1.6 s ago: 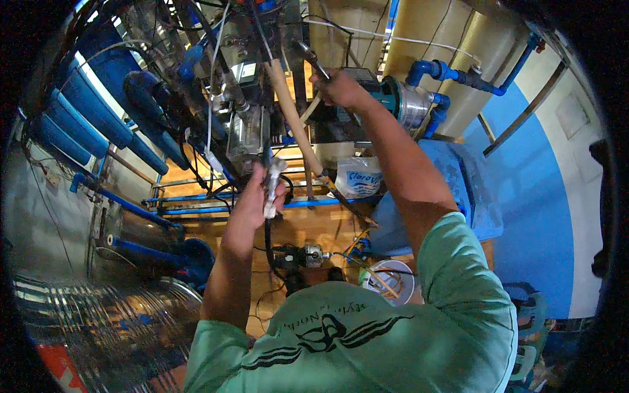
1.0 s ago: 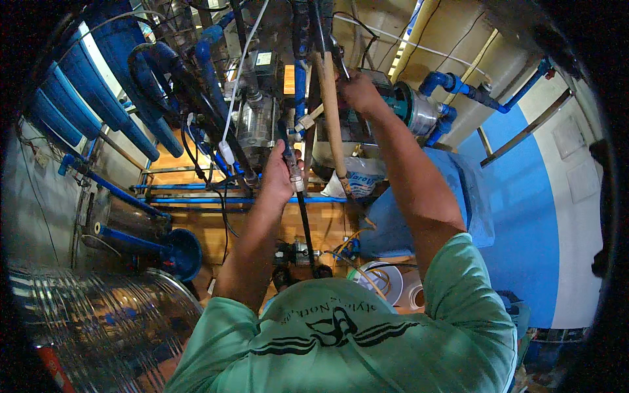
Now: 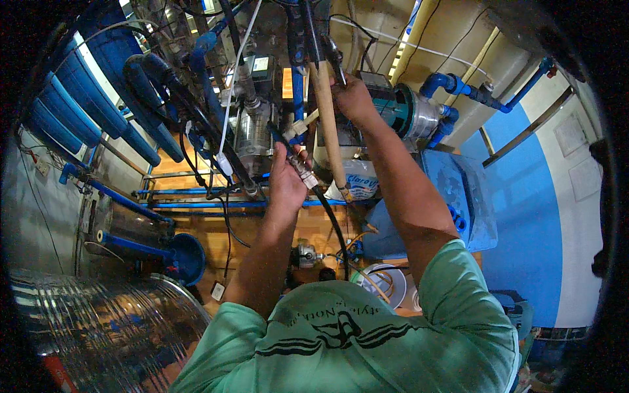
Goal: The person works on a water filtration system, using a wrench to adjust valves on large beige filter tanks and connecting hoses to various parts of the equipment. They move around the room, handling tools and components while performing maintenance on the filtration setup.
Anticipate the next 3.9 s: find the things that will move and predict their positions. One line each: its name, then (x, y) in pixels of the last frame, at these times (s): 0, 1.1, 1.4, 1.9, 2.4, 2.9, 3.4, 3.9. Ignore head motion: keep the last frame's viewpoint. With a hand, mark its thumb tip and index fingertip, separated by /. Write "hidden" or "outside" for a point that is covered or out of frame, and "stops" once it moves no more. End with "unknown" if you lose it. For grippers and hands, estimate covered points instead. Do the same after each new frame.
metal adjustable wrench: (339, 69) (338, 73) (338, 75) (349, 71) (348, 85) (346, 101) (345, 117) (341, 110)
black hose with metal valve: (305, 173) (299, 166) (306, 170) (321, 168) (312, 172) stops
left hand: (276, 144)/(292, 147) (274, 122)/(286, 124) (284, 123)/(293, 125) (283, 120)/(296, 120) (278, 125)/(289, 127) (280, 121)/(290, 123) (297, 119)/(289, 122) (309, 133)/(307, 113)
right hand: (330, 84)/(330, 86) (319, 95)/(322, 83) (322, 84)/(325, 80) (333, 87)/(332, 82) (298, 142)/(300, 127) (314, 128)/(319, 125) (316, 119)/(313, 113) (316, 117)/(316, 115)

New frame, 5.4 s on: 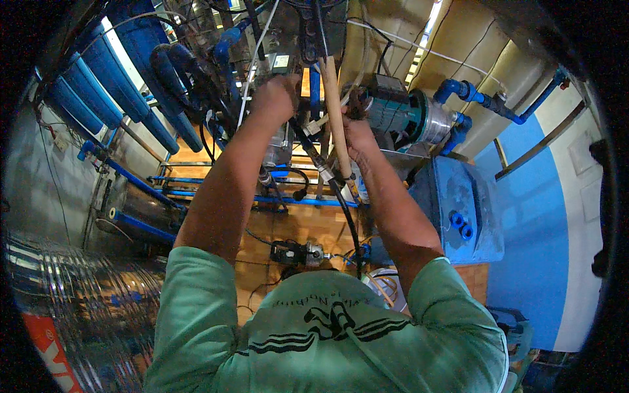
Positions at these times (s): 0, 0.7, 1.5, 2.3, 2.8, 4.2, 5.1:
left hand: (315, 111)/(302, 88) (311, 109)/(302, 90) (319, 129)/(322, 110) (319, 128)/(319, 111) (321, 131)/(318, 118) (317, 113)/(302, 107) (290, 119)/(294, 130)
right hand: (333, 114)/(333, 113) (331, 111)/(333, 112) (332, 109)/(333, 110) (335, 112)/(336, 112) (334, 113)/(336, 112) (334, 110)/(335, 115) (311, 149)/(313, 144)

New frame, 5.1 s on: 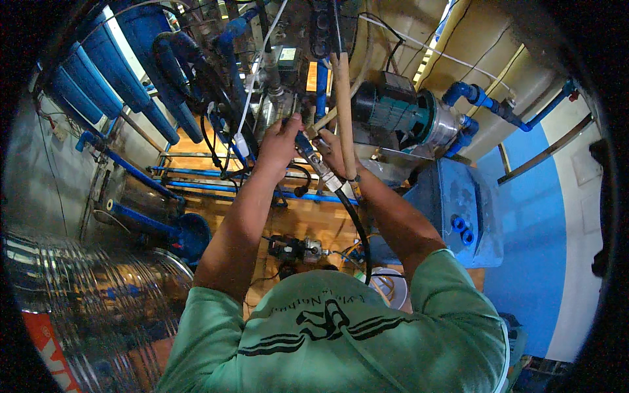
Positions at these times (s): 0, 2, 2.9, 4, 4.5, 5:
black hose with metal valve: (324, 174) (324, 174) (319, 169) (317, 175) (319, 173) (311, 172)
beige hose with white fitting: (326, 119) (328, 121) (323, 117) (343, 106) (332, 115) (324, 115)
left hand: (298, 114)/(301, 126) (292, 126)/(290, 130) (288, 120)/(289, 125) (286, 123)/(312, 147) (287, 117)/(310, 141) (284, 119)/(302, 142)
right hand: (317, 146)/(319, 141) (333, 166)/(336, 157) (335, 169)/(337, 160) (315, 131)/(310, 133) (322, 145)/(321, 142) (312, 145)/(312, 146)

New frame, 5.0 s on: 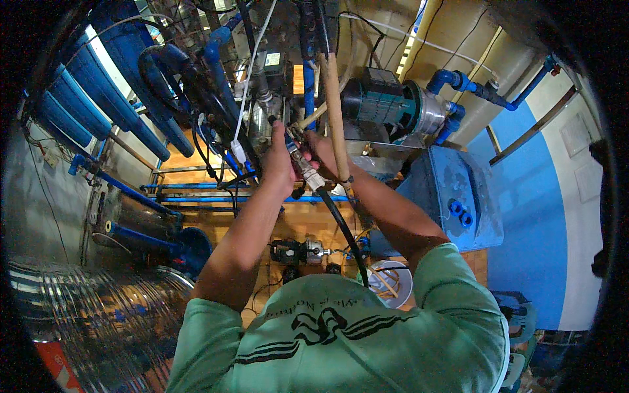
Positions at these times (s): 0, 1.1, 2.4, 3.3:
metal adjustable wrench: hidden (313, 141) (329, 154) hidden
black hose with metal valve: (308, 172) (304, 166) (298, 160) (306, 170)
left hand: (276, 123)/(296, 143) (272, 119)/(298, 139) (265, 113)/(289, 134) (272, 119)/(299, 142)
right hand: (306, 146)/(306, 147) (328, 155)/(330, 144) (324, 166)/(325, 167) (308, 140)/(304, 129)

